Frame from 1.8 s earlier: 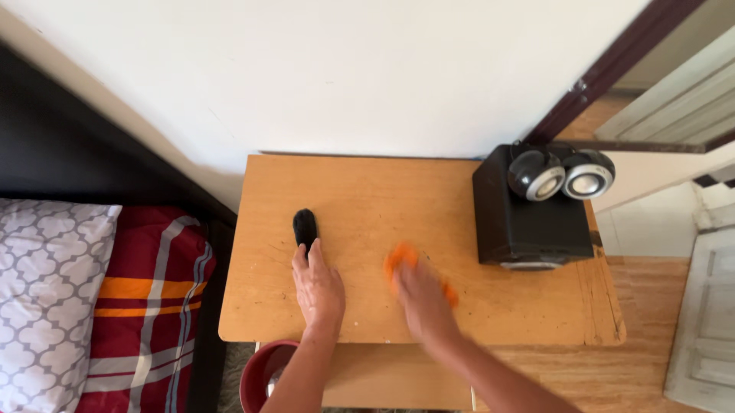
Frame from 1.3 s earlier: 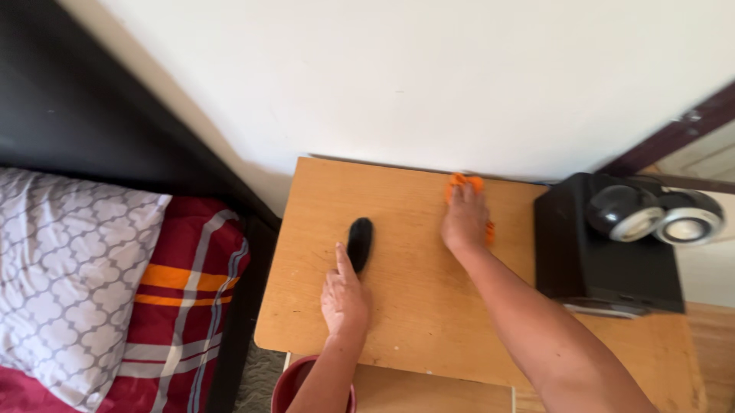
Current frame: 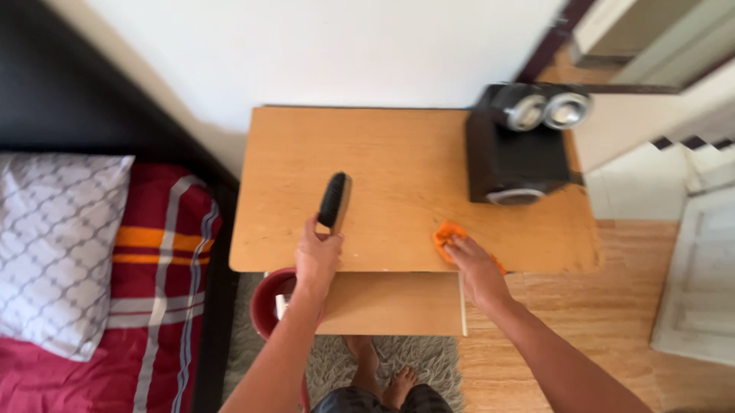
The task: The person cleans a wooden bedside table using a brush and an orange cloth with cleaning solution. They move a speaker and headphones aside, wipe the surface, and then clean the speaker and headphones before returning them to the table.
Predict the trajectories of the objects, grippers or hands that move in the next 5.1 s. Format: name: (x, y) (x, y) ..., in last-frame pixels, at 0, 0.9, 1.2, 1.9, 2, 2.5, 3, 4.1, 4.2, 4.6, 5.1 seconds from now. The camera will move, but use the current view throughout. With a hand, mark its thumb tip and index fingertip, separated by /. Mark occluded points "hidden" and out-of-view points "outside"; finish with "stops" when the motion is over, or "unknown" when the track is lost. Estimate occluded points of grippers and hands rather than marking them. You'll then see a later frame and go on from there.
wooden brush with black bristles: (328, 218) (432, 339) (418, 351) (530, 372) (553, 367) (614, 331) (587, 313) (490, 331) (487, 328) (439, 250) (463, 175)
orange cloth: (456, 243) (437, 375) (423, 384) (522, 406) (546, 399) (612, 362) (593, 342) (510, 372) (506, 369) (498, 343) (505, 350)
red dipper with pump bottle: (279, 304) (279, 304) (282, 302) (429, 275) (480, 269) (588, 210) (600, 201) (609, 195) stops
left hand: (340, 236)/(319, 215) (335, 364)/(315, 338) (302, 367)/(300, 360) (412, 358)/(408, 352) (462, 348)/(457, 338) (580, 261)/(567, 257) (593, 250)/(575, 239) (504, 318)/(480, 310) (503, 311)/(487, 313) (457, 242)/(442, 245) (471, 154)/(448, 157)
right hand: (460, 267)/(446, 244) (433, 342)/(425, 329) (419, 354)/(415, 341) (534, 377)/(525, 356) (560, 370)/(549, 351) (624, 332)/(605, 319) (596, 313)/(580, 304) (498, 331)/(487, 328) (493, 326)/(484, 328) (508, 318)/(489, 314) (523, 360)/(503, 329)

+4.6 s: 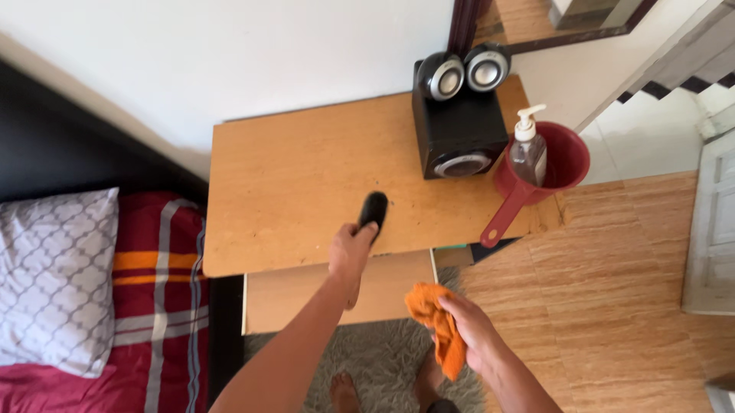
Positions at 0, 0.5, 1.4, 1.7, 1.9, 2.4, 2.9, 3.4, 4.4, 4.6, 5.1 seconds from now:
wooden brush with black bristles: (364, 239) (405, 166) (396, 169) stops
orange cloth: (436, 322) (455, 330) (336, 242) (243, 243) (361, 225) (354, 235) (334, 257) (484, 240) (322, 264) (285, 269) (218, 280)
left hand: (375, 228)/(369, 234) (406, 144)/(390, 151) (250, 293)/(247, 282) (226, 286)/(206, 269) (227, 276)/(209, 255) (230, 274)/(218, 251) (241, 273)/(226, 250) (310, 272)/(299, 246) (287, 273)/(288, 256) (245, 283)/(247, 270) (195, 315)/(196, 301)
right hand: (442, 296)/(429, 296) (471, 336)/(454, 309) (339, 261)/(331, 246) (252, 268)/(248, 253) (360, 249)/(353, 228) (356, 237)/(355, 237) (348, 260)/(350, 252) (504, 237)/(511, 230) (336, 261)/(341, 257) (290, 266)/(296, 257) (236, 278)/(236, 267)

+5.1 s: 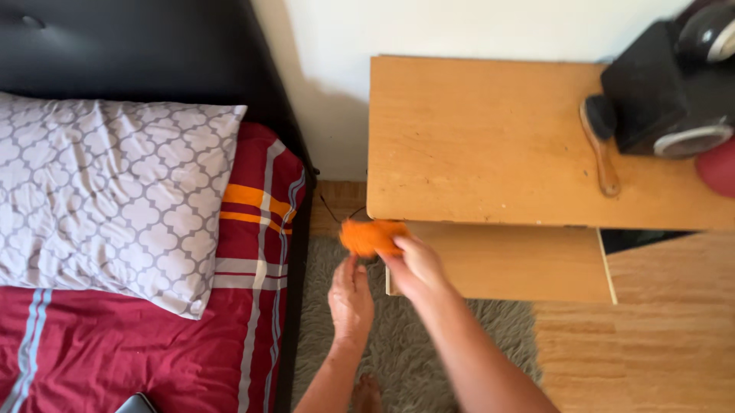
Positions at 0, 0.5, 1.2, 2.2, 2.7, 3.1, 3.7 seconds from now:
orange cloth: (371, 236) (355, 213) (379, 102) (423, 188) (588, 295) (584, 299) (592, 302)
wooden sliding keyboard tray: (500, 263) (500, 263) (500, 263) (500, 263) (475, 272) (478, 272) (484, 277)
left hand: (359, 267)/(356, 253) (369, 255)/(357, 237) (365, 218)/(353, 205) (369, 215)/(355, 200) (379, 286)/(371, 268) (379, 293)/(377, 274) (381, 304)/(379, 291)
right hand: (396, 236)/(392, 225) (371, 230)/(356, 215) (389, 97)/(374, 86) (435, 201)/(425, 188) (607, 291)/(602, 278) (601, 293)/(595, 283) (610, 299)/(603, 286)

